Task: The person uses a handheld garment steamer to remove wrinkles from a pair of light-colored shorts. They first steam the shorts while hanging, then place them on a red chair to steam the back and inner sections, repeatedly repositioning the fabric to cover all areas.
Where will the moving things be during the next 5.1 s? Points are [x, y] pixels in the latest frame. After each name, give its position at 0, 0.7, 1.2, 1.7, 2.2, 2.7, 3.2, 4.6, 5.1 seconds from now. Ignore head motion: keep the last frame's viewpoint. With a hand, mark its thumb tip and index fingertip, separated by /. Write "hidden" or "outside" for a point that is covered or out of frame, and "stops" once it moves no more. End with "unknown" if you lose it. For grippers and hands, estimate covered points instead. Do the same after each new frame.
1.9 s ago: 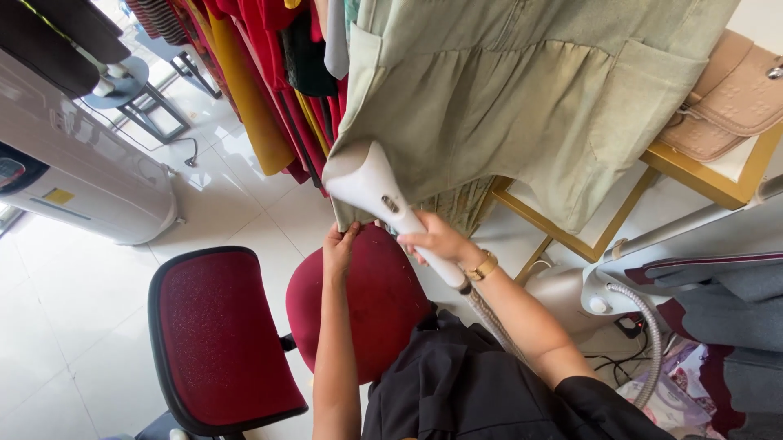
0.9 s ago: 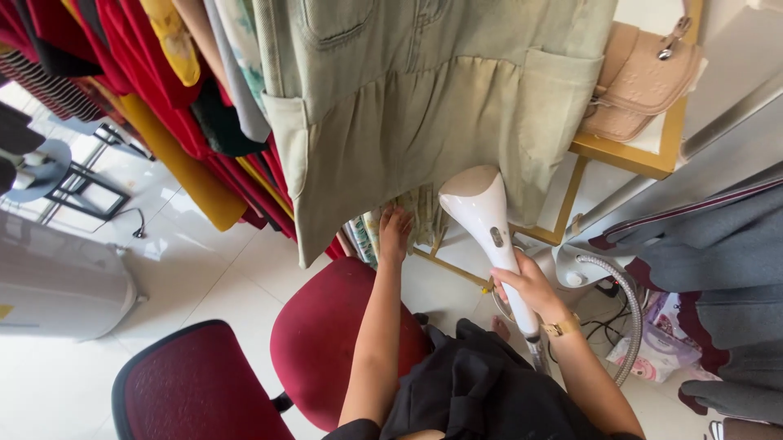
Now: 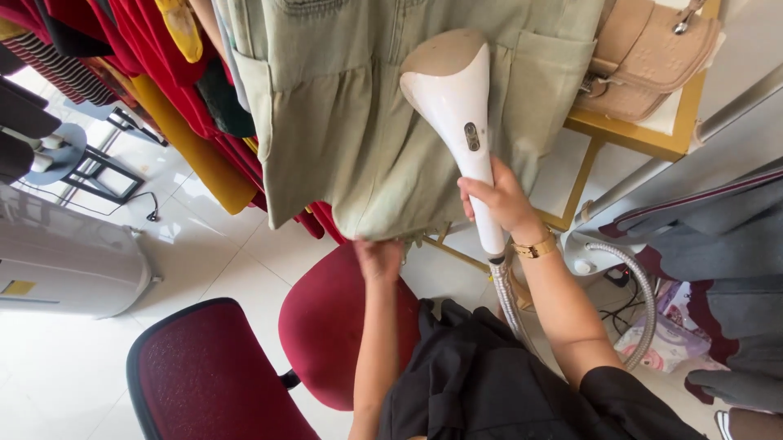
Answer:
white handheld garment steamer: [466, 126] [474, 139] [454, 214] [460, 168] [527, 229] [518, 162] [491, 206] [535, 147] [538, 135]
light khaki shorts with clip hanger: [404, 86] [418, 97] [420, 92] [411, 91] [424, 83] [417, 90] [413, 88] [404, 88] [396, 82]
left hand: [364, 224]/[374, 209] [455, 230]/[457, 230] [434, 222]/[429, 216] [426, 230]/[421, 225] [474, 231]/[474, 225] [480, 244]/[480, 243] [464, 239]/[464, 238] [490, 243]/[489, 235] [482, 255]/[482, 248]
right hand: [458, 181]/[465, 170] [467, 189]/[474, 183] [459, 248]/[463, 242] [455, 213]/[465, 206] [513, 270]/[522, 273] [504, 211]/[511, 207] [488, 247]/[493, 241] [517, 196]/[527, 192] [515, 187]/[526, 182]

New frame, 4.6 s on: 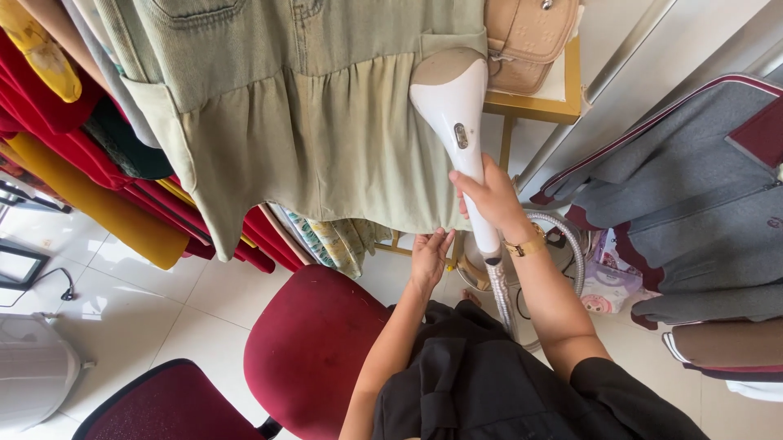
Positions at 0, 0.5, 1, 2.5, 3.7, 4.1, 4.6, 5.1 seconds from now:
white handheld garment steamer: [458, 126] [458, 113] [453, 115] [457, 188] [385, 188] [363, 224] [426, 173] [397, 214]
left hand: [441, 230]/[438, 222] [437, 243]/[435, 236] [433, 242]/[431, 235] [438, 227]/[436, 220] [243, 280]/[251, 278] [253, 277]/[262, 278] [253, 283]/[263, 284] [267, 280]/[277, 278]
right hand: [453, 174]/[462, 170] [449, 165]/[458, 160] [445, 162]/[454, 158] [456, 229]/[464, 224] [389, 218]/[396, 210] [377, 255]/[382, 240] [423, 202]/[433, 201] [404, 245]/[412, 236]

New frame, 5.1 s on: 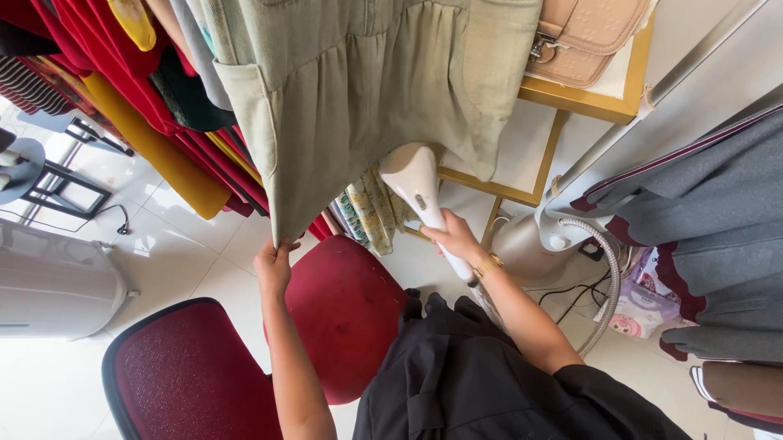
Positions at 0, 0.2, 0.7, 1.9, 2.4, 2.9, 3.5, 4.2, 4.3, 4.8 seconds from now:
white handheld garment steamer: [420, 196] [414, 166] [416, 197] [525, 217] [563, 226] [553, 217] [480, 223] stops
light khaki shorts with clip hanger: [373, 67] [372, 70] [381, 66] [408, 1] [371, 51] [343, 89] [284, 302] [257, 301] [299, 296] [350, 326]
left hand: [286, 239]/[296, 240] [280, 247]/[289, 245] [295, 243]/[302, 240] outside unknown
right hand: [422, 227]/[432, 220] [413, 199]/[423, 196] [421, 230]/[427, 220] [516, 261]/[516, 260] [550, 266]/[553, 261] [546, 260]/[549, 263] [493, 261]/[491, 256] [509, 249]/[503, 241] [508, 249]/[500, 239] [513, 246]/[503, 230]

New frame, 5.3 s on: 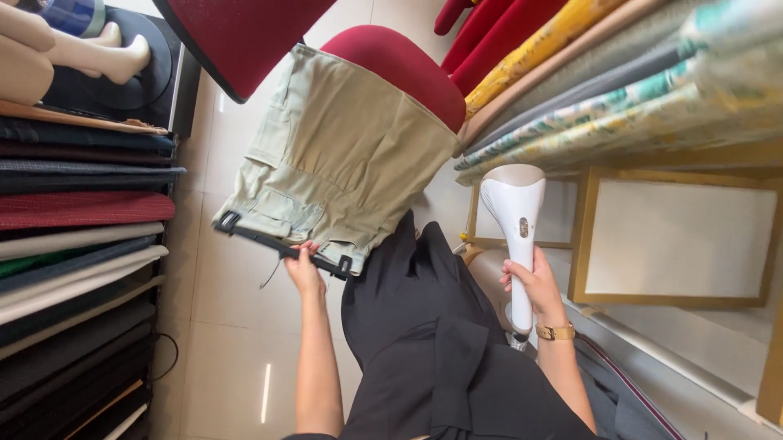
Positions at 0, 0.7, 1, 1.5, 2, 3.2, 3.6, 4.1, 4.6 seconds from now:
white handheld garment steamer: [519, 220] [467, 139] [465, 132] [470, 132] [462, 117] [470, 120] [467, 90] [395, 90] [433, 96]
light khaki shorts with clip hanger: [343, 159] [350, 126] [353, 120] [352, 139] [350, 128] [360, 126] [360, 129] stops
left hand: [305, 247]/[297, 247] [368, 115]/[362, 113] [367, 68]/[368, 50] [321, 59]/[321, 53] [355, 123]/[347, 123] [353, 61]/[355, 56] [362, 64]/[360, 62] stops
right hand: [506, 261]/[516, 247] [446, 167]/[460, 167] [443, 155]/[457, 155] [449, 150]/[463, 153] [438, 136]/[456, 137] [451, 142]/[464, 137] [450, 104]/[474, 103] [396, 109]/[405, 113] [433, 109]/[446, 120]

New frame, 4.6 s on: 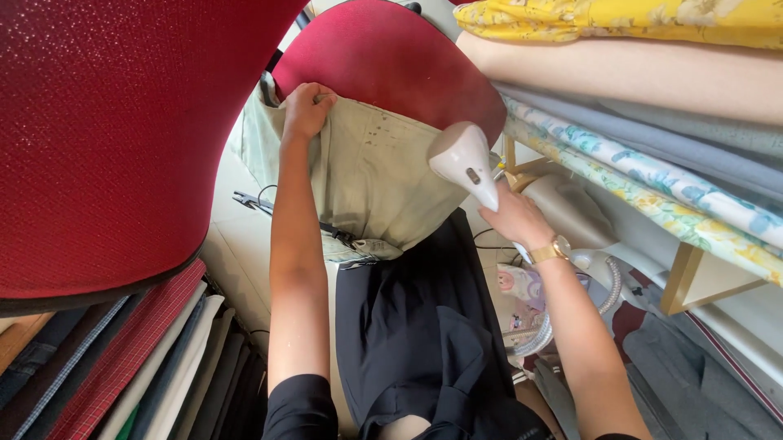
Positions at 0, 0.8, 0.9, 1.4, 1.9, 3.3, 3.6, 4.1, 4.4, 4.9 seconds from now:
white handheld garment steamer: [470, 167] [445, 172] [460, 172] [536, 185] [465, 191] [513, 178] [423, 160] [535, 183] [429, 161] [520, 177]
left hand: [333, 98]/[332, 92] [320, 130]/[329, 105] [320, 130]/[329, 105] [330, 126]/[329, 98] [344, 116]/[343, 110] [336, 115]/[330, 112] [319, 108]/[316, 108] [322, 104]/[317, 102] [324, 101]/[323, 101] [331, 103]/[321, 76]
right hand: [481, 206]/[497, 197] [458, 205]/[471, 194] [474, 209]/[487, 199] [533, 221]/[545, 224] [469, 231]/[484, 224] [508, 219]/[523, 212] [433, 199]/[446, 193] [534, 215]/[548, 215] [441, 206]/[453, 196] [518, 210]/[529, 205]

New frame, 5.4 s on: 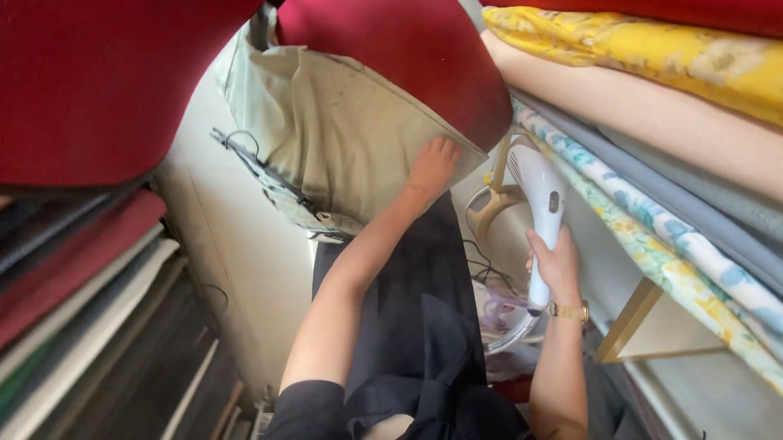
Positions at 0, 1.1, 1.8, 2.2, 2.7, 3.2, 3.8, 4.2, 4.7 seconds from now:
white handheld garment steamer: [546, 196] [584, 232] [406, 163] [369, 159] [375, 185] [507, 201] [763, 197] [735, 117] [545, 129]
light khaki shorts with clip hanger: [343, 141] [330, 169] [329, 176] [315, 184] [311, 297] outside [384, 368] [346, 170] [365, 149]
red swivel chair: [391, 73] [391, 73] [391, 73] [391, 73] [371, 98] stops
left hand: [448, 161]/[455, 149] [483, 252]/[482, 249] [272, 105]/[256, 99] [259, 141]/[248, 137] [308, 360]/[308, 371] outside outside [186, 144]/[212, 140] [295, 211]/[281, 204]
right hand: [533, 229]/[541, 238] [567, 237]/[574, 242] [403, 212]/[417, 196] [375, 212]/[384, 183] [385, 250]/[375, 219] [477, 269]/[474, 248] [630, 273]/[639, 260] [583, 195]/[601, 193] [494, 209]/[532, 181]

